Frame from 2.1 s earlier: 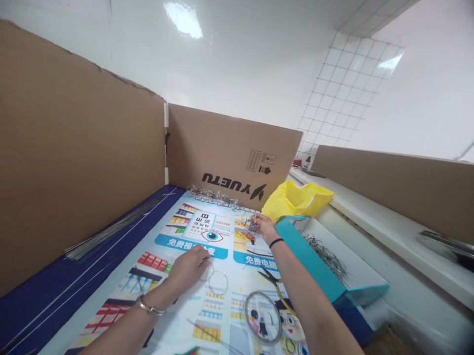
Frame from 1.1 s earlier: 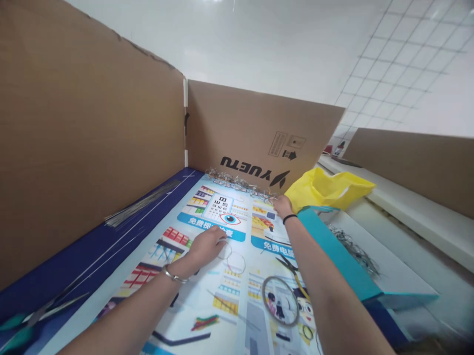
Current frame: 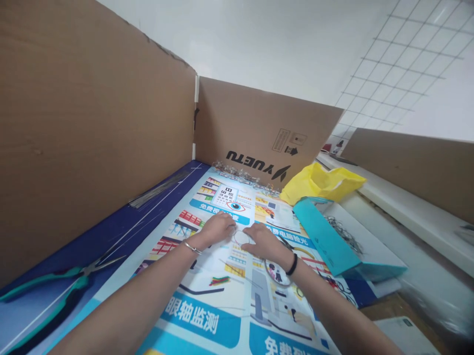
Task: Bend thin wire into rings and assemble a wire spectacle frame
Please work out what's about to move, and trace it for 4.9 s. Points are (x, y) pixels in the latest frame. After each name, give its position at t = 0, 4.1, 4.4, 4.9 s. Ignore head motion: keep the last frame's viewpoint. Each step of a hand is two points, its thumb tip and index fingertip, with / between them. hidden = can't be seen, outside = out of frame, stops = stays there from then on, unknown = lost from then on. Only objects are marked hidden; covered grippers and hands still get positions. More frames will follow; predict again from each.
teal cardboard box: (344, 237) (346, 239) (347, 235) (361, 235)
right hand: (243, 248)/(243, 237) (345, 259)/(348, 245) (358, 262)/(349, 249) (348, 269)/(338, 250)

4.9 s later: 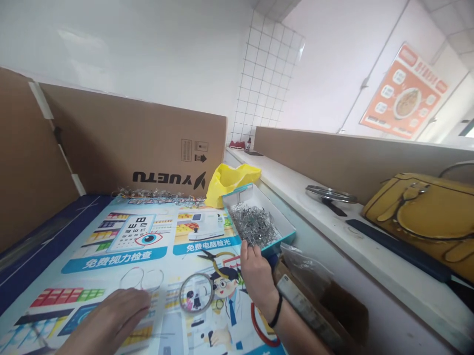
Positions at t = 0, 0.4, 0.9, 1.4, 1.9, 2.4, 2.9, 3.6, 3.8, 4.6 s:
teal cardboard box: (257, 221) (251, 221) (247, 219) stops
tangled clump of wire pieces: (253, 224) (253, 224) (252, 226) (250, 226) (251, 232) stops
left hand: (149, 308)/(154, 308) (215, 253)/(216, 257) (250, 242)/(247, 214) (249, 232)/(245, 214) (254, 221)/(252, 224) (253, 225)/(256, 229) (255, 227)/(255, 233) (253, 226)/(253, 231) (251, 226)/(254, 229) (254, 218)/(259, 220)
right hand: (251, 258)/(242, 243) (248, 264)/(242, 247) (245, 262)/(240, 245) (244, 263)/(239, 245) (244, 260)/(239, 245) (244, 260)/(239, 244) (244, 260)/(239, 244) (243, 260)/(238, 244) stops

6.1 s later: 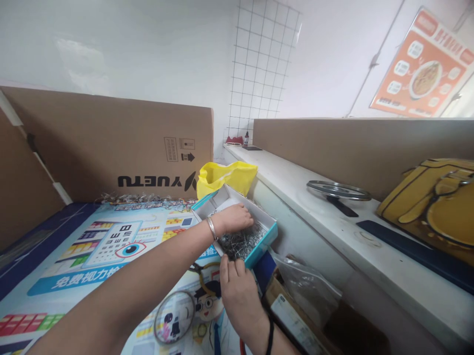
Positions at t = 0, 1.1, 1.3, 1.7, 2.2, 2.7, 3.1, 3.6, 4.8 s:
thin wire piece: hidden (240, 211) (210, 234) (188, 263) hidden hidden hidden hidden hidden
left hand: (248, 224)/(246, 226) (236, 215)/(237, 216) (198, 244)/(201, 246) (180, 262)/(180, 266) (244, 230)/(244, 234) (243, 232)/(243, 236) (244, 234)/(247, 239) (247, 234)/(242, 237) (230, 216)/(229, 220)

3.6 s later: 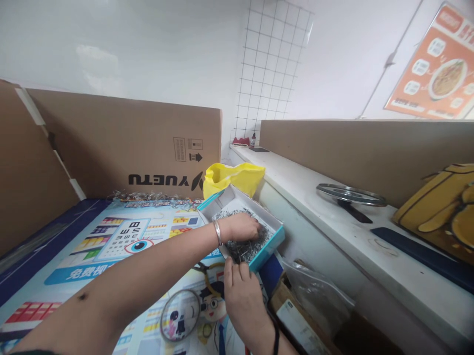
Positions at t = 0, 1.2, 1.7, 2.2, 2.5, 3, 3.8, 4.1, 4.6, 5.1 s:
tangled clump of wire pieces: (243, 245) (240, 235) (240, 235) (240, 235) (247, 235) (243, 232) (233, 217) (231, 214) (233, 219) (235, 240)
thin wire piece: hidden (247, 225) (174, 250) hidden hidden hidden hidden hidden hidden hidden
left hand: (253, 236)/(248, 238) (237, 217)/(236, 221) (169, 245)/(167, 256) (190, 238)/(199, 241) (244, 257)/(246, 226) (230, 249)/(237, 228) (227, 205)/(231, 203) (229, 198)/(232, 199) (224, 217)/(234, 214) (234, 230)/(243, 237)

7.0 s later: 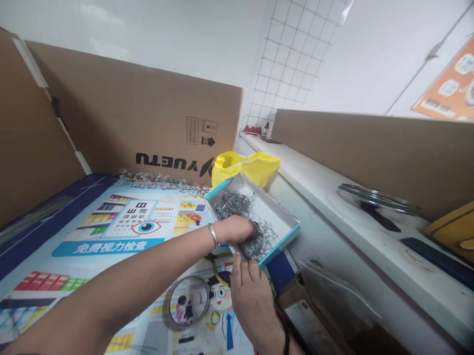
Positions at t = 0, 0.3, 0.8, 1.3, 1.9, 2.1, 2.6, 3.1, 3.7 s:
thin bent wire piece: hidden hidden hidden (256, 232) (260, 215) (261, 212) (260, 213) (249, 207) (160, 259)
left hand: (247, 235)/(247, 240) (251, 229)/(254, 233) (249, 231)/(252, 236) (252, 231)/(255, 237) (260, 215)/(259, 217) (263, 208)/(263, 212) (264, 207)/(261, 211) (255, 195)/(251, 197) (170, 235)/(162, 243)
right hand: (240, 277)/(237, 255) (240, 278)/(237, 256) (241, 279)/(235, 256) (241, 279)/(235, 256) (241, 277)/(236, 255) (241, 273)/(238, 253) (242, 270)/(241, 251) (253, 258)/(254, 242) (252, 259)/(258, 240)

